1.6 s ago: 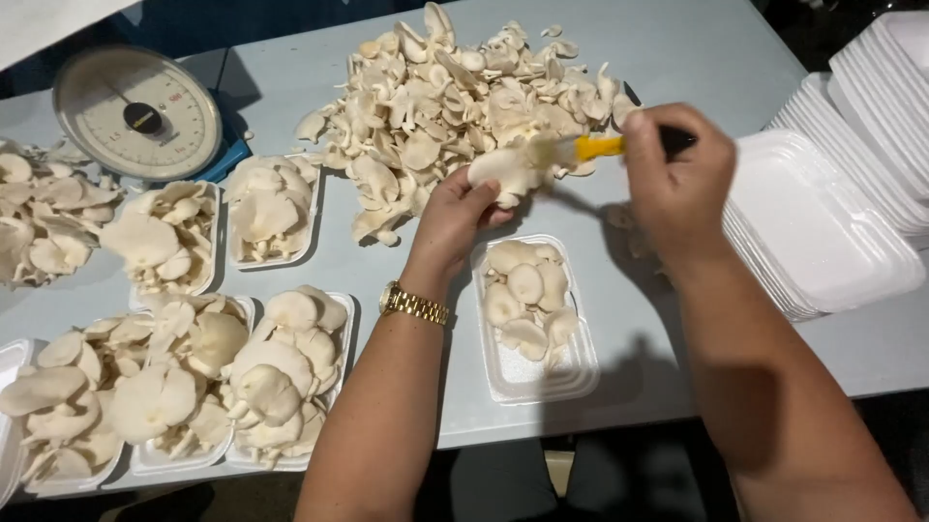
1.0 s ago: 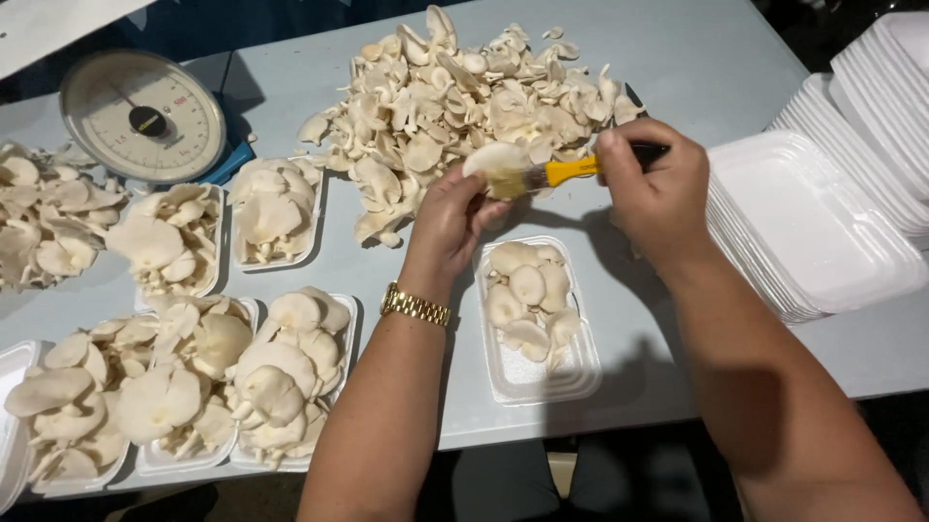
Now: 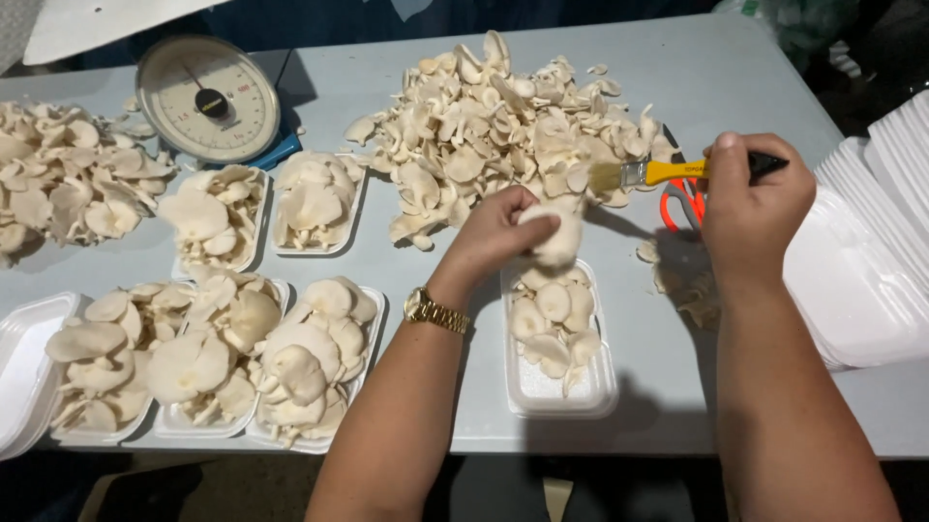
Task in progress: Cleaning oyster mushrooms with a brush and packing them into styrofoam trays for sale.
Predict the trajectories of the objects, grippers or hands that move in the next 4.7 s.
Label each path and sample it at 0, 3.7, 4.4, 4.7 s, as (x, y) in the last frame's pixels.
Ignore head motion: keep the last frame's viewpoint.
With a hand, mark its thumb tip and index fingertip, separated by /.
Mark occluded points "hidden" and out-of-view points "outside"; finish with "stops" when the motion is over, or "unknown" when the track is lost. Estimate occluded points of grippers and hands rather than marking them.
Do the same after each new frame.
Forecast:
yellow-handled paintbrush: (674, 171) (638, 369) stops
large oyster mushroom: (553, 233) (520, 285) stops
left hand: (559, 226)/(541, 227) (488, 206)/(489, 218) (509, 263)/(526, 254) (485, 276)/(511, 271)

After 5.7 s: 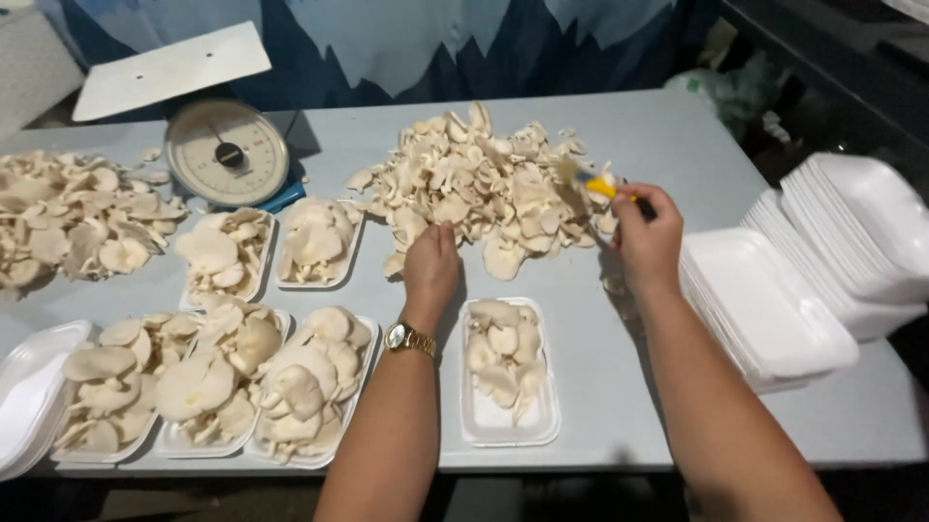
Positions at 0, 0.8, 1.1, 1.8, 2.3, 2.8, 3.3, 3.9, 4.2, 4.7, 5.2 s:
yellow-handled paintbrush: (604, 188) (626, 184) (605, 195) (591, 230) (603, 219) (601, 219) (623, 207) (584, 218) (560, 238) (580, 233) (567, 241)
small oyster mushroom: hidden (542, 190) (510, 221) (485, 238) (487, 270) hidden hidden hidden hidden hidden hidden
left hand: (450, 224)/(455, 250) (545, 199)/(547, 192) (510, 228)/(499, 206) (489, 244)/(487, 229) (506, 276)/(519, 275) (521, 346)/(544, 352) (538, 227)/(542, 213) (519, 249)/(517, 235) (504, 241)/(510, 232) (496, 240)/(503, 235) (489, 236)/(498, 231)
right hand: (621, 198)/(623, 189) (628, 206)/(632, 198) (632, 204)/(631, 195) (617, 229)/(612, 221) (638, 219)/(632, 214) (632, 215)/(627, 210) (646, 214)/(641, 202) (614, 221)/(605, 212) (583, 242)/(576, 232) (601, 239)/(593, 233) (595, 249)/(584, 245)

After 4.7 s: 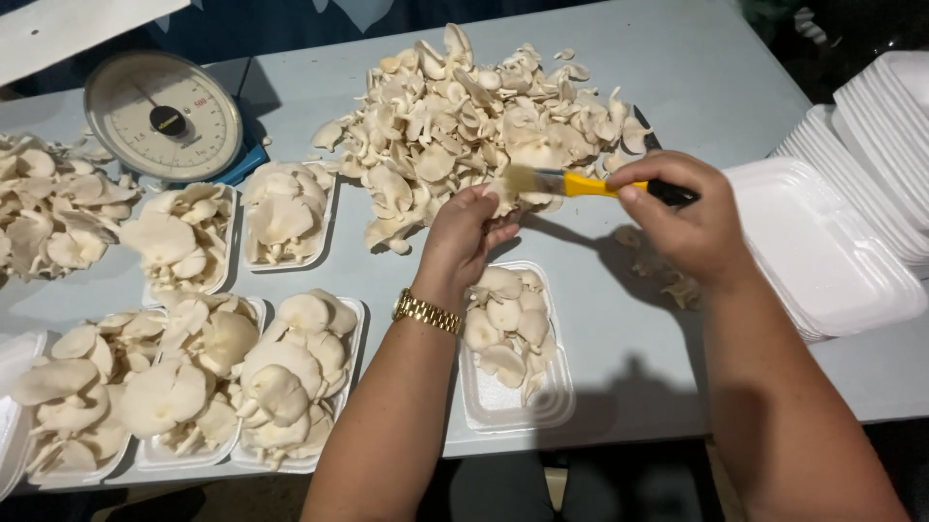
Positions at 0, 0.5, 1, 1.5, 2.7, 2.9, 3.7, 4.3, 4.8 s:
yellow-handled paintbrush: (588, 184) (572, 195) (567, 213) (610, 181) (618, 184) (618, 183) (616, 180) (580, 199) (602, 184)
small oyster mushroom: (499, 196) (488, 193) (495, 190) (507, 198) (506, 216) (497, 211) (506, 213) (501, 202) (485, 197)
left hand: (489, 195)/(497, 188) (480, 192)/(489, 184) (484, 191)/(494, 185) (499, 191)/(505, 191) (502, 205)/(508, 188) (509, 218)/(505, 187) (510, 196)/(508, 190) (504, 199)/(502, 180) (491, 216)/(490, 170)
right hand: (615, 191)/(604, 184) (608, 204)/(594, 200) (591, 215)/(580, 217) (647, 185)/(633, 184) (657, 184)/(641, 181) (656, 186)/(641, 182) (656, 184)/(640, 179) (625, 194)/(610, 193) (633, 185)/(620, 184)

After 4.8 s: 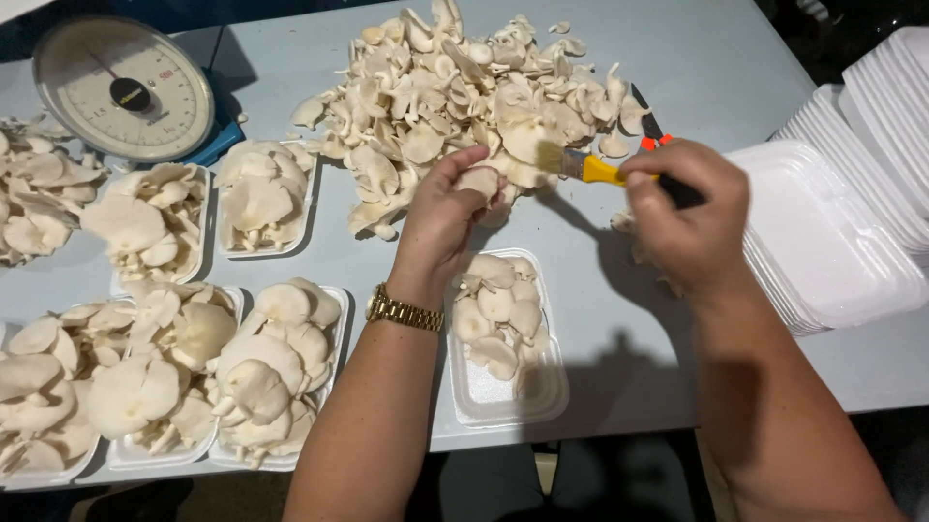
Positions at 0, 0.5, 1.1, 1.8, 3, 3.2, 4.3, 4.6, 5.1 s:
yellow-handled paintbrush: (605, 173) (555, 198) (588, 178) (569, 193) (571, 190) (572, 191) (573, 188) (545, 203) (570, 194)
small oyster mushroom: (479, 184) (477, 183) (479, 185) (478, 184) (477, 189) (478, 189) (475, 189) (485, 188) (499, 192)
left hand: (485, 205)/(485, 155) (484, 192)/(482, 157) (491, 199)/(479, 158) (486, 187)/(474, 172) (476, 190)/(477, 169) (480, 192)/(479, 170) (471, 192)/(478, 166) (478, 195)/(490, 166) (501, 199)/(506, 175)
right hand: (638, 174)/(624, 173) (588, 204)/(575, 203) (620, 181)/(604, 186) (599, 194)/(581, 198) (600, 191)/(585, 196) (601, 191)/(585, 195) (606, 189)/(588, 193) (574, 209)/(559, 212) (603, 189)/(591, 209)

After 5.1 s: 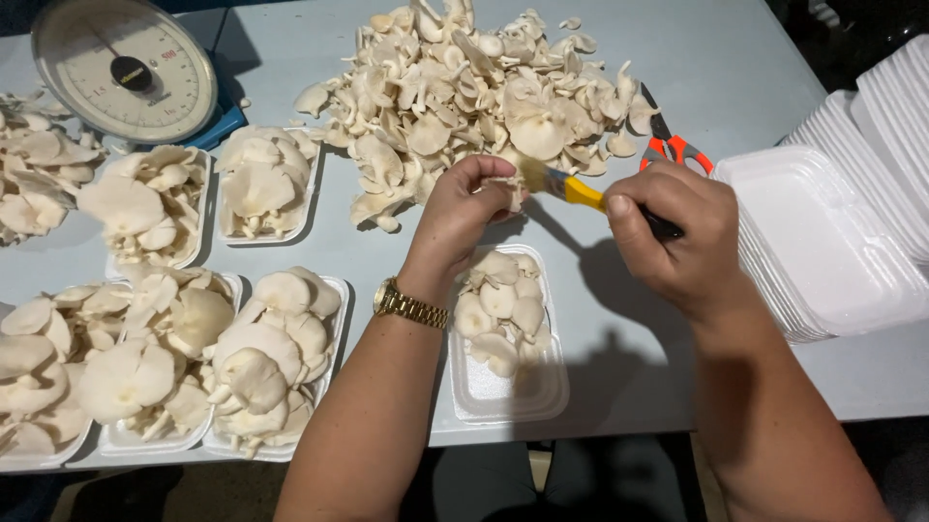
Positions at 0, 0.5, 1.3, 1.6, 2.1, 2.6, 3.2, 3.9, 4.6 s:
yellow-handled paintbrush: (586, 194) (588, 192) (584, 203) (580, 206) (581, 206) (577, 209) (587, 194) (629, 214) (615, 218)
small oyster mushroom: (509, 188) (501, 182) (501, 197) (499, 198) (500, 200) (499, 202) (505, 194) (572, 206) (571, 222)
left hand: (512, 196)/(517, 172) (497, 181)/(499, 161) (497, 193)/(505, 177) (492, 195)/(500, 180) (492, 201)/(505, 182) (487, 195)/(498, 185) (494, 191)/(500, 177) (554, 189)/(564, 180) (564, 225)/(567, 227)
right hand: (621, 190)/(607, 210) (631, 178)/(614, 202) (621, 192)/(609, 213) (612, 197)/(604, 217) (609, 199)/(604, 218) (604, 202)/(599, 219) (623, 192)/(617, 209) (583, 192)/(593, 198) (582, 205)/(581, 215)

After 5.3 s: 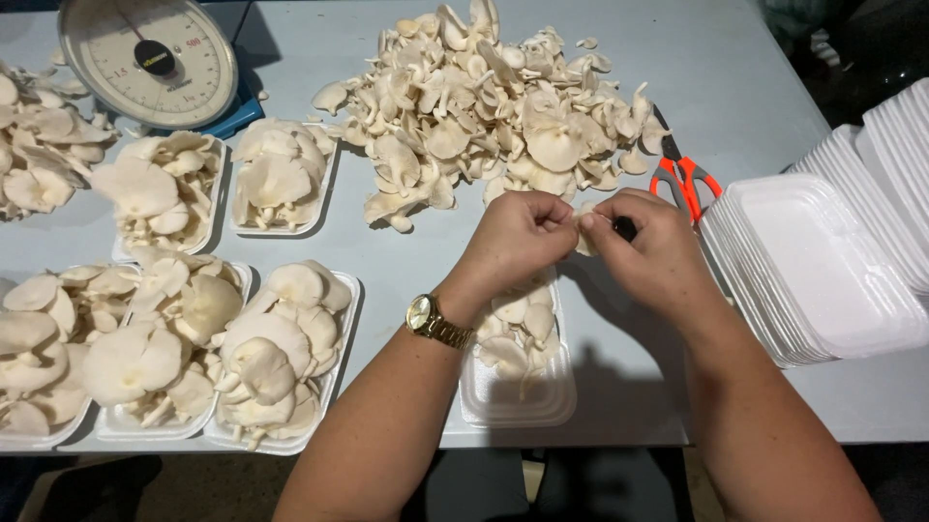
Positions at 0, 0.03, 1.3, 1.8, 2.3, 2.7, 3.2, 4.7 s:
yellow-handled paintbrush: (624, 228) (624, 227) (629, 227) (640, 219) (643, 219) stops
left hand: (575, 234)/(578, 236) (573, 233)/(576, 237) (574, 237)/(579, 233) (574, 215)/(582, 209) (575, 216)/(583, 211) (573, 216)/(581, 213) (575, 216)/(580, 216) (552, 203)/(572, 190)

